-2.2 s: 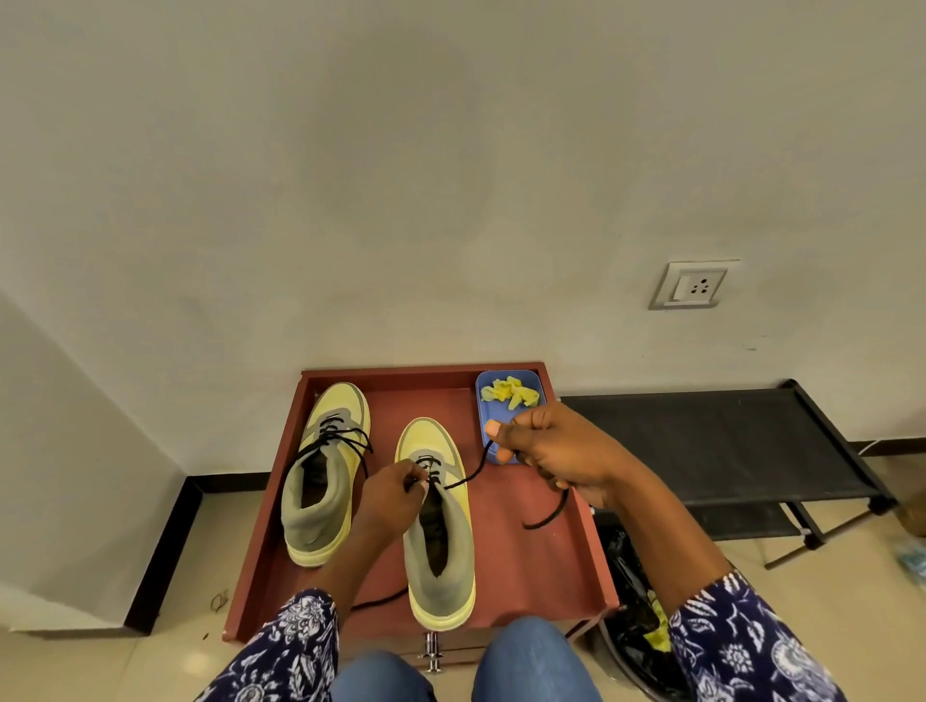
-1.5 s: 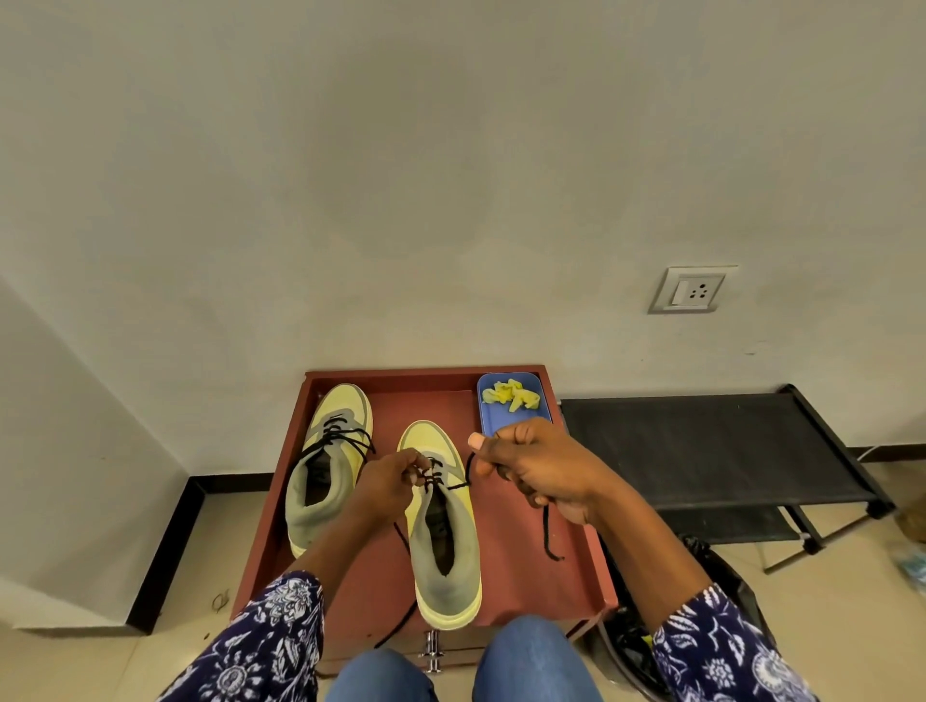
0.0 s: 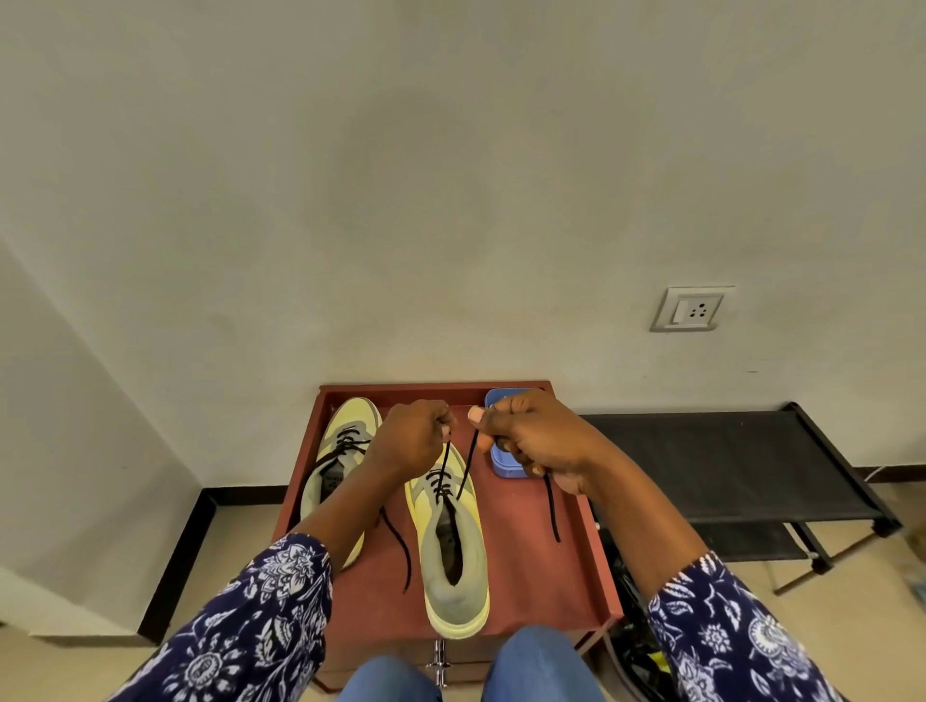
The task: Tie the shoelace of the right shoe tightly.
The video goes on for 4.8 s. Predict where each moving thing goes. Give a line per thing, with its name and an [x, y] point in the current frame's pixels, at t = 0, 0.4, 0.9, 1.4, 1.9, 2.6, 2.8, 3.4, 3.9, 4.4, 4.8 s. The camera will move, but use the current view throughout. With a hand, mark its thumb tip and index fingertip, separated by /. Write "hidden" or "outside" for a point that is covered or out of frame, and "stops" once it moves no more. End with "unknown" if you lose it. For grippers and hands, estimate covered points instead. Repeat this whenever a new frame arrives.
black shoelace: [443, 485] [442, 490] [441, 493] [439, 496] [439, 504] stops
left hand: [438, 420]/[446, 427] [435, 429]/[441, 438] [432, 396]/[440, 398] [419, 304]/[426, 312] [409, 176]/[404, 175] [403, 147]/[394, 140] [419, 135]/[411, 136] [429, 137]/[428, 145] [428, 128]/[424, 136] [426, 131]/[421, 133] [429, 145]/[424, 150]
right hand: [466, 410]/[478, 450] [457, 418]/[471, 456] [444, 332]/[456, 377] [429, 239]/[452, 292] [414, 160]/[450, 169] [446, 140]/[464, 150] [441, 134]/[453, 149] [446, 138]/[453, 151] [432, 126]/[448, 146] [429, 127]/[439, 140] [433, 146]/[442, 159]

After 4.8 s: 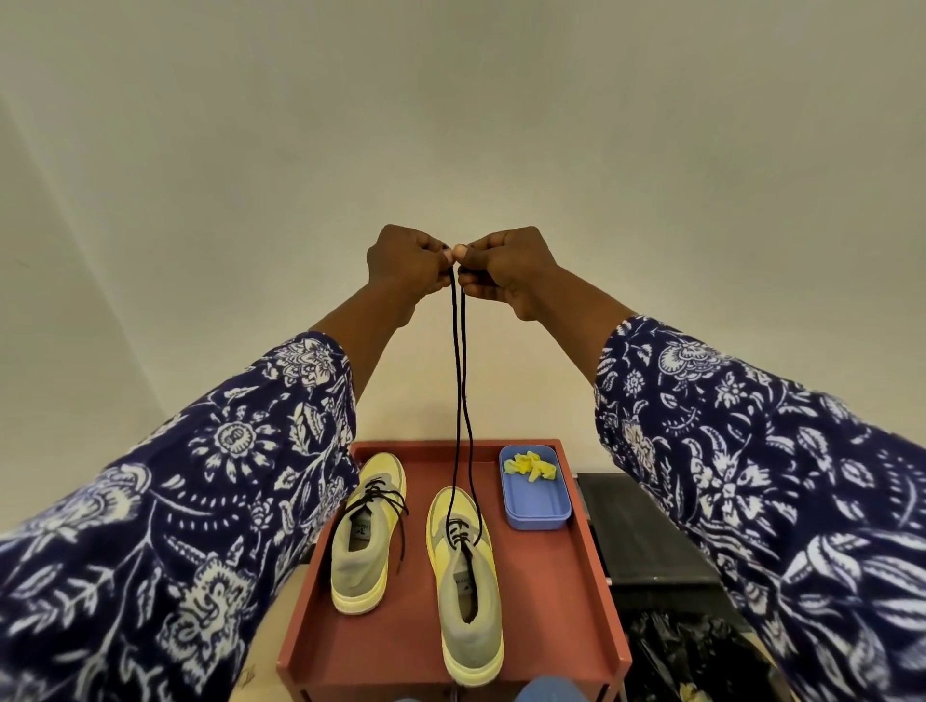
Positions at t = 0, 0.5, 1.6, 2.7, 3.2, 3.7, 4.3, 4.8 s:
left hand: [451, 253]/[448, 256] [455, 297]/[452, 301] [363, 550]/[364, 556] [441, 541]/[444, 547] [460, 525]/[463, 533] [474, 533]/[474, 545] [464, 528]/[465, 543] [465, 540]/[465, 528]
right hand: [454, 254]/[460, 262] [460, 298]/[464, 305] [544, 497]/[555, 511] [478, 538]/[481, 547] [467, 532]/[470, 531] [472, 525]/[457, 524] [470, 528]/[478, 531] [461, 543]/[477, 567]

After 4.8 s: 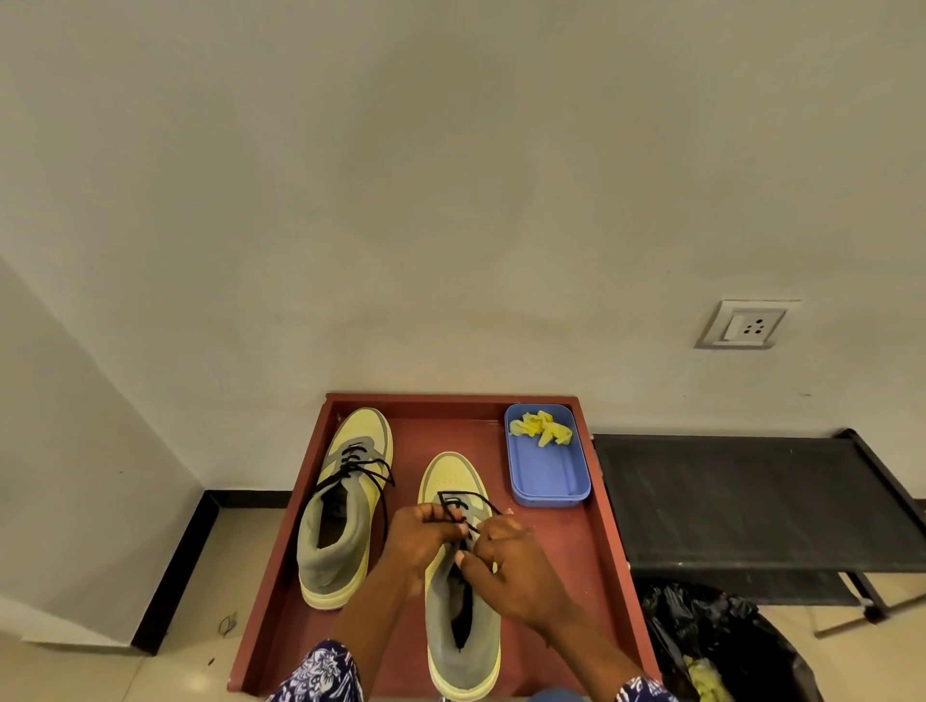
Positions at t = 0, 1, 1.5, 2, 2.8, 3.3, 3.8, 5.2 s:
black shoelace: [462, 515] [467, 526] [458, 522] [455, 520] [459, 526] [459, 529] [460, 533] [460, 537]
left hand: [463, 538]/[463, 525] [451, 516]/[461, 505] [449, 542]/[449, 539] [456, 528]/[456, 531] [455, 529]/[444, 542] [438, 541]/[430, 548] [442, 542]/[441, 541] [425, 544]/[422, 549]
right hand: [459, 553]/[478, 579] [470, 537]/[446, 512] [467, 541]/[463, 528] [473, 517]/[464, 518] [482, 528]/[481, 519] [599, 478]/[603, 478] [541, 545]/[549, 545] [497, 552]/[483, 534]

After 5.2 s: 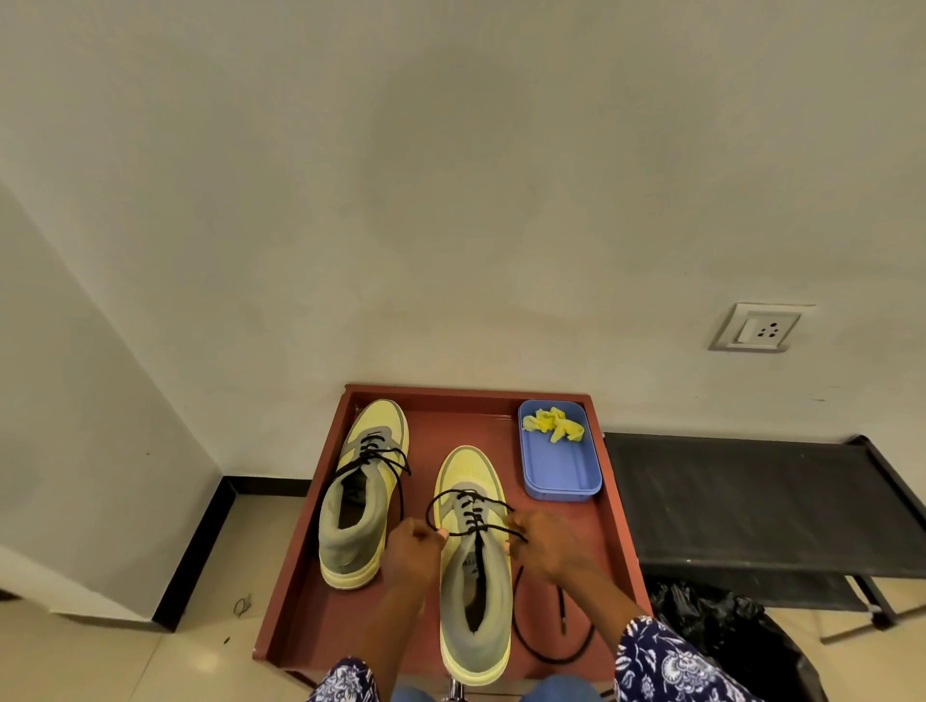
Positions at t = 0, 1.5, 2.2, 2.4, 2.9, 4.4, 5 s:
left hand: [441, 529]/[438, 534] [448, 526]/[454, 536] [466, 519]/[462, 539] [475, 512]/[463, 537] [460, 504]/[471, 504] [481, 523]/[484, 512] [465, 511]/[456, 519]
right hand: [510, 540]/[496, 523] [504, 529]/[499, 525] [501, 525]/[496, 541] [489, 507]/[481, 529] [492, 509]/[477, 495] [478, 521]/[476, 514] [476, 529]/[478, 525]

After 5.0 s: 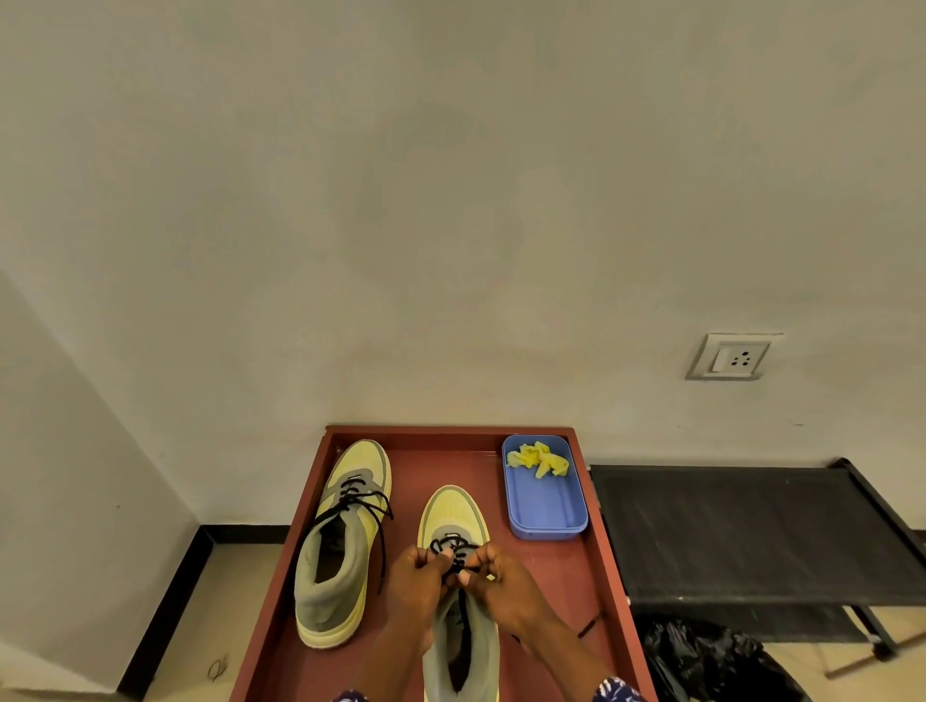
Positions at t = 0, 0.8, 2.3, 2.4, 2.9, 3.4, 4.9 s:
left hand: [448, 557]/[438, 567] [454, 574]/[459, 562] [460, 577]/[455, 588] [460, 577]/[453, 586] [466, 584]/[450, 593] [448, 588]/[455, 585] [403, 573]/[410, 571]
right hand: [459, 577]/[461, 572] [470, 577]/[473, 576] [466, 573]/[468, 573] [467, 574]/[468, 574] [466, 576]/[469, 575] [468, 576]/[470, 575] [487, 548]/[496, 574]

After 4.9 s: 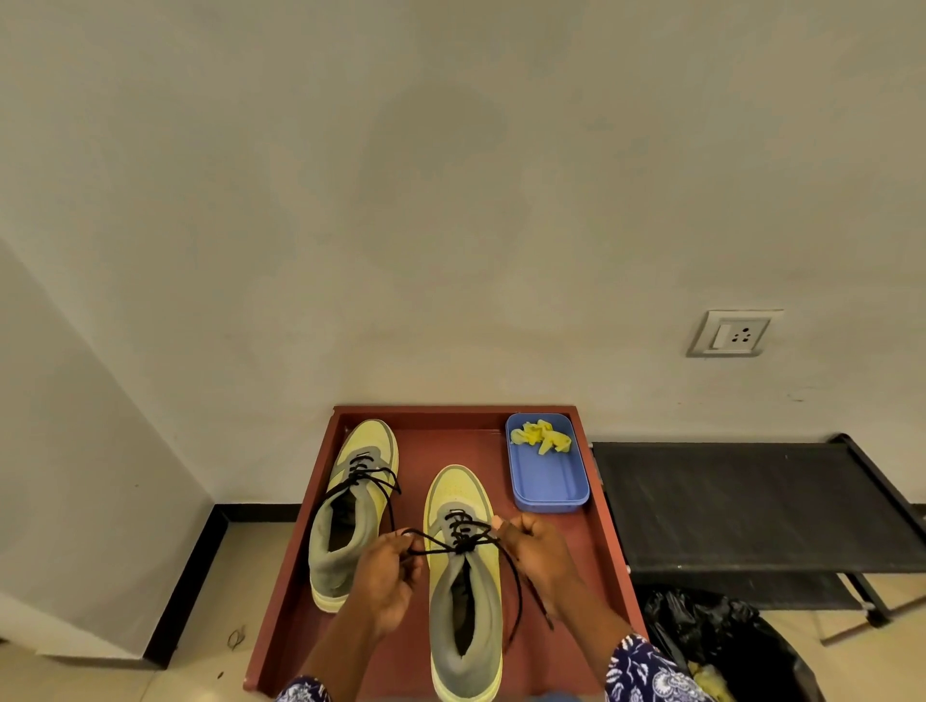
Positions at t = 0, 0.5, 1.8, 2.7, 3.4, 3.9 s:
left hand: [411, 542]/[418, 539] [406, 534]/[412, 540] [428, 564]/[426, 543] [407, 516]/[422, 518] [396, 532]/[398, 520] [433, 555]/[432, 543]
right hand: [492, 517]/[500, 541] [492, 526]/[496, 541] [512, 541]/[502, 525] [500, 507]/[484, 515] [520, 509]/[505, 516] [500, 534]/[494, 530]

